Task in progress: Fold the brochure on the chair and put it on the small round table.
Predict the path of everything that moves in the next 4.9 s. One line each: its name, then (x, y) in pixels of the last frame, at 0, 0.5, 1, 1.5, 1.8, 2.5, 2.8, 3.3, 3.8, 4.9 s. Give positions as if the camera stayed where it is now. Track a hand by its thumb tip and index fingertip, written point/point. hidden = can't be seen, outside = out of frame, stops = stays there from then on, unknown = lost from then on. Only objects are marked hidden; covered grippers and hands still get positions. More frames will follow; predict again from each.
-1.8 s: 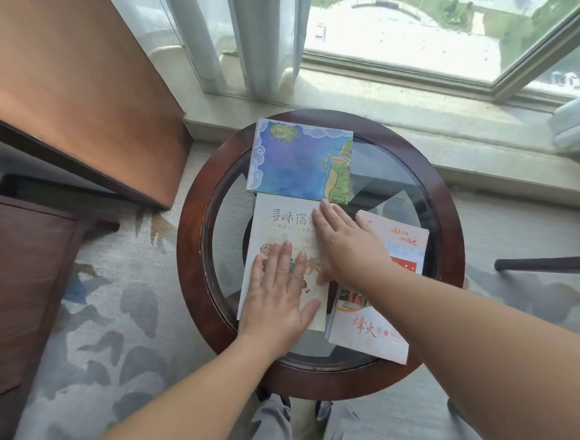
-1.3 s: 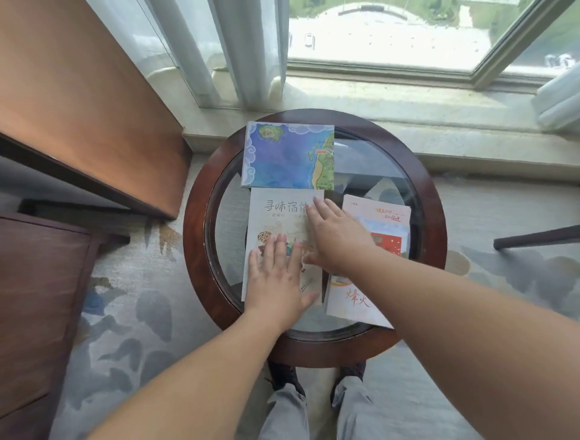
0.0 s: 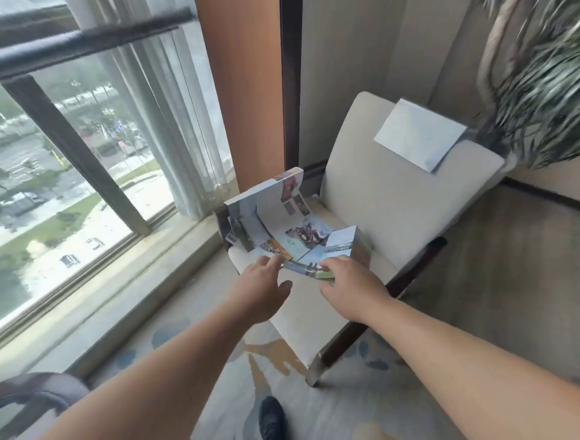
brochure with horse statue cover: (288, 216) (288, 216) (288, 216) (288, 216) (278, 210) (285, 215) (287, 185) (291, 116) (286, 131) (225, 166)
left hand: (290, 277)/(284, 252) (307, 232)/(302, 219) (320, 230)/(313, 223) (276, 196)/(269, 191) (269, 189)/(265, 184) (266, 179)/(266, 181) (269, 152)/(270, 160) (264, 87)/(272, 90) (225, 73)/(197, 29) (125, 126)/(135, 132)
right hand: (324, 279)/(322, 268) (335, 238)/(335, 229) (348, 228)/(345, 224) (316, 210)/(315, 212) (283, 190)/(282, 188) (294, 206)/(293, 204) (306, 201)/(305, 201) (330, 105)/(347, 86) (298, 70)/(307, 72) (237, 49)/(220, 53)

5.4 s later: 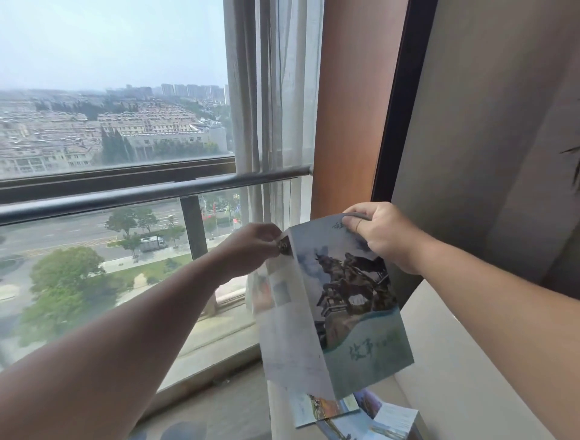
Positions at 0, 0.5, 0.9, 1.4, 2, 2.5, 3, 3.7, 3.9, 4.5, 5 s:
brochure with horse statue cover: (337, 307) (352, 298) (326, 288) (330, 283) (336, 272) (315, 267) (154, 339) outside outside outside outside
left hand: (275, 251)/(286, 248) (315, 241)/(319, 248) (303, 238)/(314, 222) (318, 243)/(314, 241) (315, 232)/(317, 223) (297, 238)/(295, 235) (131, 334)/(127, 317) outside outside outside outside
right hand: (339, 216)/(334, 225) (348, 218)/(344, 227) (341, 228)/(333, 236) (353, 228)/(351, 218) (352, 232)/(346, 226) (326, 224)/(333, 215) (170, 292)/(164, 292) outside outside outside outside

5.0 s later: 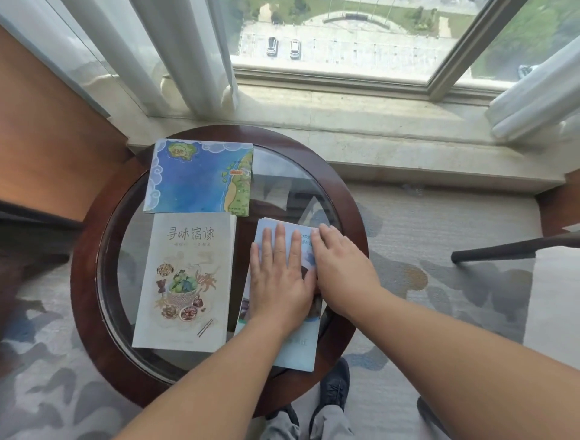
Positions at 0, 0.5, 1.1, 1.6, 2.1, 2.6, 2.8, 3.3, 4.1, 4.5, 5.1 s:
brochure with horse statue cover: (283, 295) (280, 287) (281, 269) (281, 269) hidden hidden hidden hidden hidden hidden hidden
left hand: (313, 260)/(294, 225) (316, 347)/(287, 291) (414, 317)/(397, 274) outside outside outside outside outside unknown
right hand: (317, 259)/(314, 221) (314, 275)/(315, 221) (479, 337)/(480, 306) outside outside outside outside outside unknown

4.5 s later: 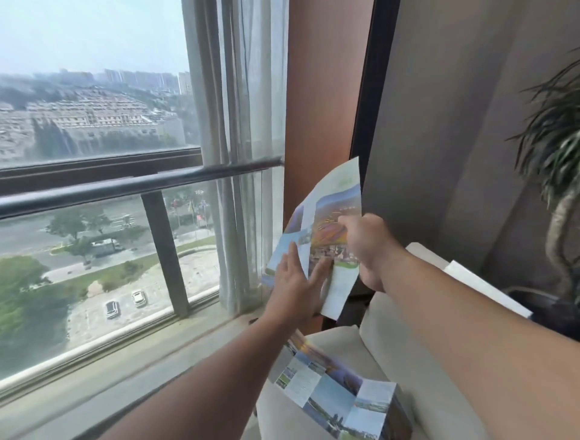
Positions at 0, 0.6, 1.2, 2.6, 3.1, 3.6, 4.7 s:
brochure with colorful landscape cover: (322, 240) (348, 234) (347, 243) (342, 263) (336, 260) (340, 261) (270, 299)
left hand: (329, 258)/(294, 241) (301, 279)/(315, 228) (331, 228)/(327, 221) (316, 258)/(322, 230) (320, 251)/(314, 247) (332, 257)/(332, 232) (242, 289)/(246, 260)
right hand: (340, 222)/(330, 225) (376, 213)/(373, 208) (370, 236)/(366, 234) (356, 255)/(338, 278) (371, 241)/(364, 233) (363, 247)/(349, 246) (287, 264)/(280, 260)

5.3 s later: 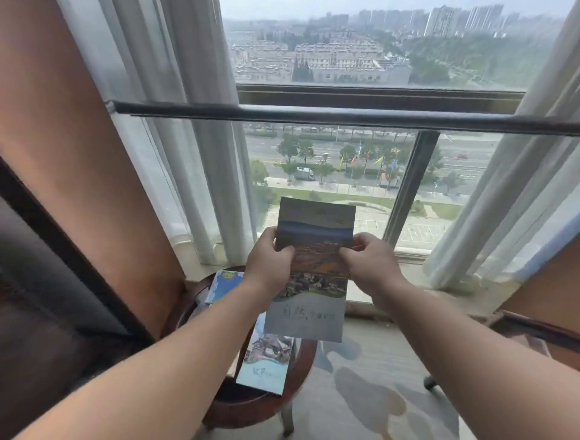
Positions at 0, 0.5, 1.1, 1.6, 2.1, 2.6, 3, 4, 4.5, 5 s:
brochure with colorful landscape cover: (311, 269) (268, 316) (270, 340) (271, 340) (269, 337) (282, 335) stops
brochure with colorful landscape cover: (567, 435) (567, 435) (567, 435) (567, 435) (567, 435) (567, 435) (567, 435) (567, 435) outside outside
left hand: (291, 245)/(296, 233) (257, 305)/(253, 290) (260, 329)/(256, 319) (281, 332)/(275, 312) (284, 373)/(272, 349) (287, 363)/(279, 339) (413, 394)/(412, 370) outside outside outside
right hand: (339, 250)/(338, 249) (293, 307)/(295, 303) (291, 337)/(291, 327) (285, 346)/(287, 316) (287, 348)/(288, 315) (294, 351)/(301, 324) (438, 399)/(441, 382) outside outside outside

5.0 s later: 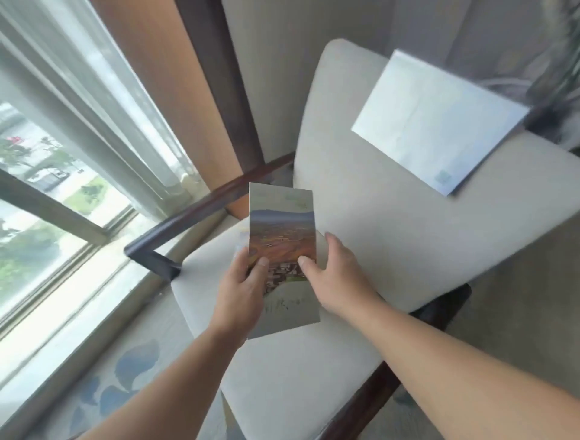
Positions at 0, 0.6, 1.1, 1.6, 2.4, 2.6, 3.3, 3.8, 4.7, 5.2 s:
brochure with colorful landscape cover: (283, 259) (172, 267) outside outside outside outside outside outside outside outside
left hand: (265, 259)/(279, 249) (46, 321)/(25, 312) unknown
right hand: (301, 253)/(323, 229) (166, 262)/(158, 237) outside unknown

